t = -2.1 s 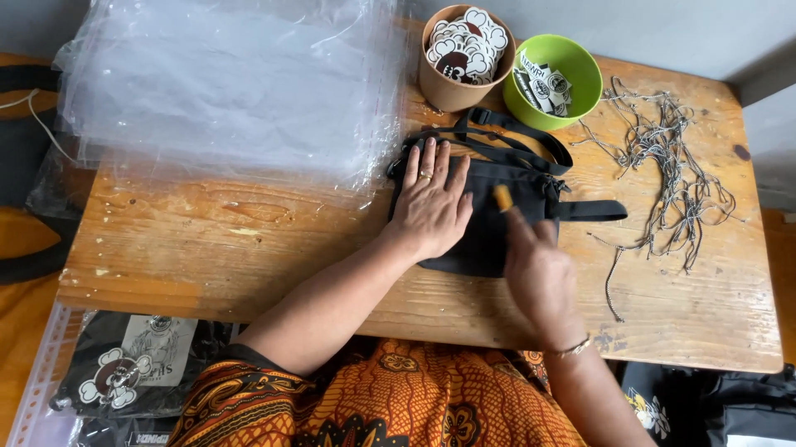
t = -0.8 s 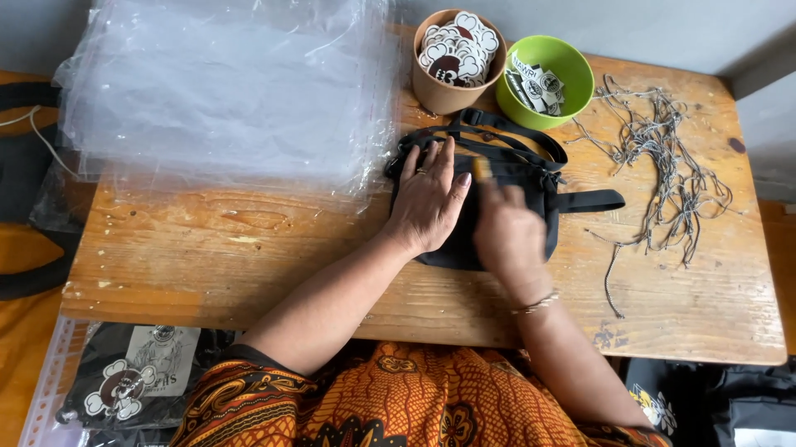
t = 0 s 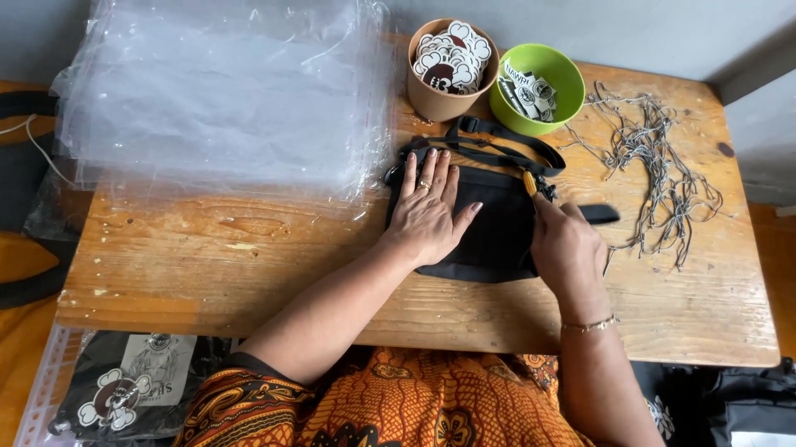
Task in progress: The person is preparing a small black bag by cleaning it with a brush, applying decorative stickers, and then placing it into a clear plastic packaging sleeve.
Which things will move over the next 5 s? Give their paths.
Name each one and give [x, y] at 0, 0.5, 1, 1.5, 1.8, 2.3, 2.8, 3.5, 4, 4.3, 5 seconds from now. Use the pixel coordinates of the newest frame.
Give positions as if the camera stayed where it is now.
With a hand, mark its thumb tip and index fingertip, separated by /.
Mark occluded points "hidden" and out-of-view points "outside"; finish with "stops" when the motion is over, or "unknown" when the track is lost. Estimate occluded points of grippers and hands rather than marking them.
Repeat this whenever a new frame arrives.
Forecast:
orange toothbrush: [539, 204] [532, 209] [522, 260] [521, 260] [485, 261] [522, 262] [545, 253] [475, 243] [483, 174] [470, 209] [555, 218]
left hand: [484, 203]/[455, 168] [481, 202]/[453, 167] [479, 201]/[451, 166] [471, 189]/[453, 168] [477, 188]/[455, 167] [476, 189]/[453, 169] [474, 194]/[452, 169] [424, 150]/[425, 126] [429, 168]/[419, 122] [448, 179]/[427, 125] [469, 207]/[451, 170]
right hand: [534, 223]/[531, 199] [530, 232]/[527, 202] [513, 273]/[508, 252] [524, 262]/[514, 254] [485, 262]/[477, 254] [521, 263]/[513, 254] [535, 256]/[521, 246] [479, 243]/[462, 237] [488, 178]/[479, 171] [467, 216]/[464, 205] [552, 229]/[558, 218]

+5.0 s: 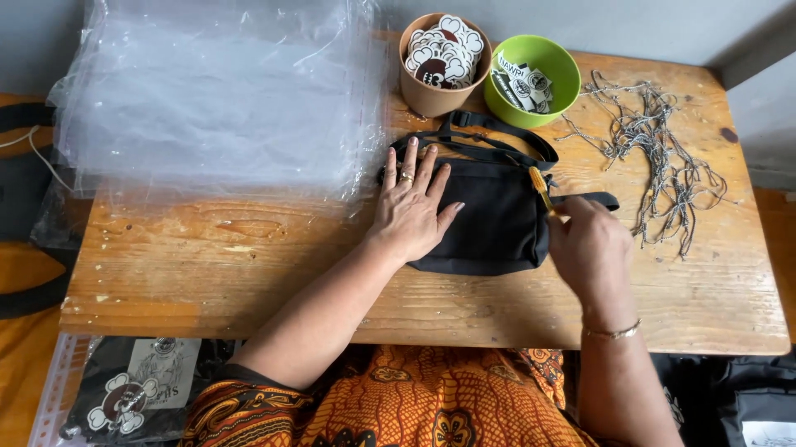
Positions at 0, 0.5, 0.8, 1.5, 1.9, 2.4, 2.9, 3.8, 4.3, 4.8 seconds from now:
small black shoulder bag: [470, 216] [462, 219] [468, 233] [460, 227] [492, 199] [543, 205] [484, 238] [490, 239] [493, 253] [496, 254]
orange toothbrush: [551, 211] [523, 241] [630, 206] [577, 187] [575, 195] stops
left hand: [464, 204]/[446, 167] [457, 217]/[441, 159] [448, 208]/[429, 179] [438, 187]/[422, 188] [453, 139]/[463, 140] [454, 182]/[422, 115] [418, 192]/[434, 167] [455, 218]/[452, 196] [465, 222]/[462, 222] [450, 227]/[450, 206]
right hand: [550, 223]/[556, 211] [522, 252]/[522, 241] [626, 216]/[631, 208] [528, 209]/[557, 185] [470, 266]/[475, 212] [617, 226]/[628, 211] [537, 252]/[568, 223] [494, 161]/[496, 130] [405, 171]/[387, 151] [591, 152]/[585, 148]

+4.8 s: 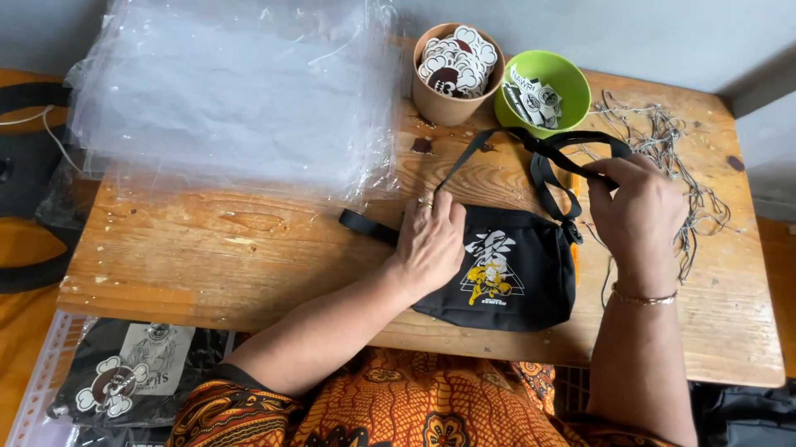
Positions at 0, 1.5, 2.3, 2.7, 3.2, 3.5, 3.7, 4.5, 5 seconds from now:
small black shoulder bag: [495, 267] [483, 268] [488, 267] [488, 268] [475, 271] [468, 272] [470, 271] [471, 264] [473, 262]
left hand: [452, 237]/[453, 217] [458, 163]/[454, 158] [410, 140]/[413, 146] [451, 148]/[433, 157] [516, 193]/[497, 203] [459, 221]/[469, 202] [465, 219]/[466, 186] [490, 268]/[476, 223] [490, 244]/[483, 234]
right hand: [596, 174]/[591, 169] [518, 164]/[518, 152] [579, 206]/[586, 195] [541, 229]/[538, 210] [491, 199]/[500, 183] [478, 222]/[473, 180] [471, 222]/[472, 187] [495, 193]/[498, 191] [498, 187]/[500, 186]

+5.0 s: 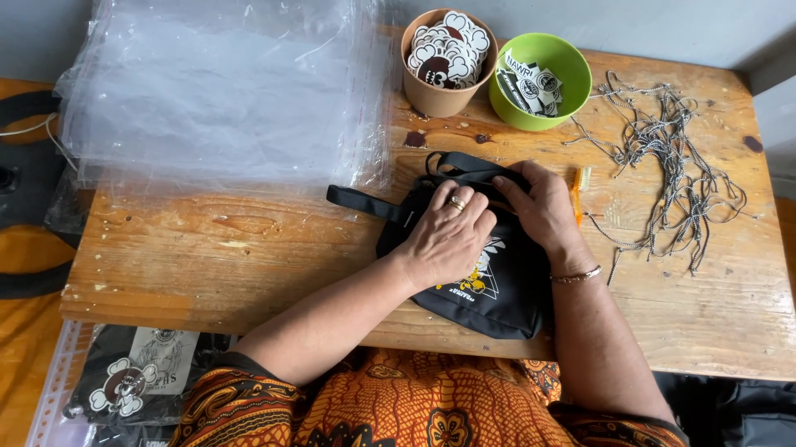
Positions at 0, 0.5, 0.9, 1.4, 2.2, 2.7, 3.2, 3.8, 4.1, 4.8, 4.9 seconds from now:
small black shoulder bag: [470, 256] [479, 287] [466, 283] [452, 313] [454, 312] [456, 311] [455, 312] [471, 270] [467, 274] [467, 258] [467, 257]
left hand: [487, 238]/[479, 228] [491, 254]/[461, 229] [470, 238]/[454, 226] [454, 287]/[434, 272] [466, 299]/[454, 283] [466, 295]/[455, 286] [471, 286]/[469, 261] [468, 237]/[467, 213] [471, 249]/[451, 230] [448, 196]/[442, 196] [441, 199]/[445, 185]
right hand: [495, 178]/[498, 177] [501, 247]/[490, 254] [488, 259]/[486, 239] [476, 286]/[463, 277] [459, 285]/[489, 285] [506, 253]/[487, 253] [494, 274]/[481, 281] [480, 232]/[483, 223] [472, 237]/[489, 246] [489, 204]/[499, 207] [476, 197]/[494, 195]

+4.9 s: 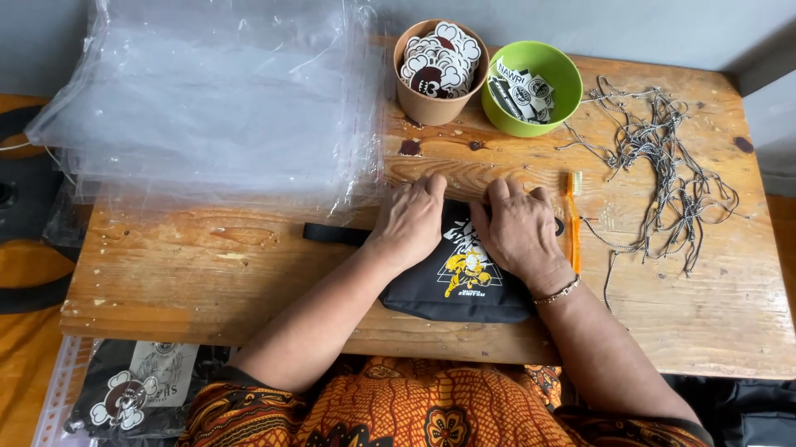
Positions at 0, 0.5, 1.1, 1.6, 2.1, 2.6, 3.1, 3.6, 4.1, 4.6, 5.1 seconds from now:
small black shoulder bag: [465, 263] [477, 263] [482, 253] [467, 265] [449, 255] [454, 241] stops
skull and crossbones tag: hidden hidden hidden hidden hidden hidden hidden [430, 79] [431, 79] [466, 46] [512, 210]
left hand: [437, 206]/[441, 192] [465, 199]/[449, 155] [442, 166]/[421, 154] [470, 223]/[432, 226] [432, 227]/[417, 220] [429, 202]/[427, 187] [484, 234]/[486, 181] [475, 236]/[488, 195] [476, 237]/[488, 194] [476, 238]/[488, 195] [461, 176]/[473, 164]
right hand: [472, 203]/[490, 200] [487, 222]/[491, 207] [505, 210]/[495, 209] [474, 231]/[475, 222] [442, 212]/[450, 176] [429, 242]/[457, 184] [463, 262]/[484, 176] [482, 103]/[484, 90] [442, 78]/[447, 60] [486, 40]/[494, 17] [523, 182]/[509, 177]

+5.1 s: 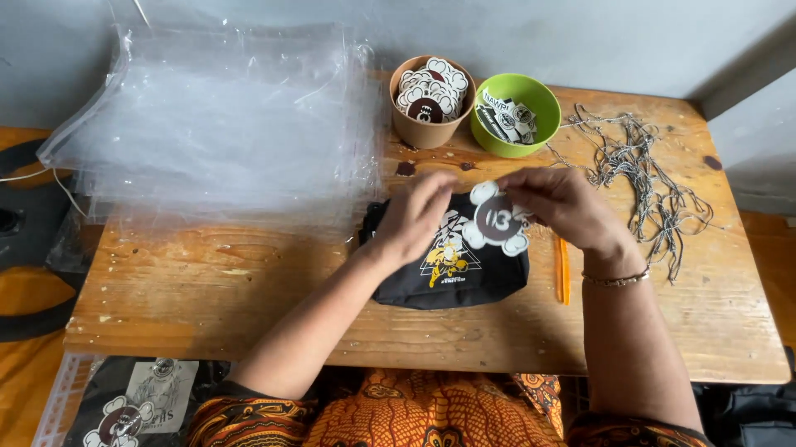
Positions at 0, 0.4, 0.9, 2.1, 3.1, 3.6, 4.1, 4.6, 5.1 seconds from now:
skull and crossbones tag: [499, 219] [471, 216] [464, 221] [461, 213] [451, 236] [460, 239] [468, 225] [463, 212] [464, 215]
black and white tag string: hidden hidden [560, 162] [530, 204] [516, 216] [505, 227] [474, 197] stops
left hand: [451, 189]/[462, 178] [476, 218]/[469, 192] [479, 211]/[476, 206] [471, 192]/[471, 203] [475, 203]/[471, 210] [485, 204]/[488, 211] [469, 196]/[479, 201] [465, 203]/[470, 188] [465, 206]/[474, 187]
right hand: [508, 193]/[496, 189] [486, 210]/[489, 174] [555, 171]/[560, 161] [535, 184]/[534, 176] [517, 219]/[504, 202] [534, 185]/[525, 183] [478, 201]/[477, 195] [474, 205]/[476, 201] [475, 194]/[480, 190]

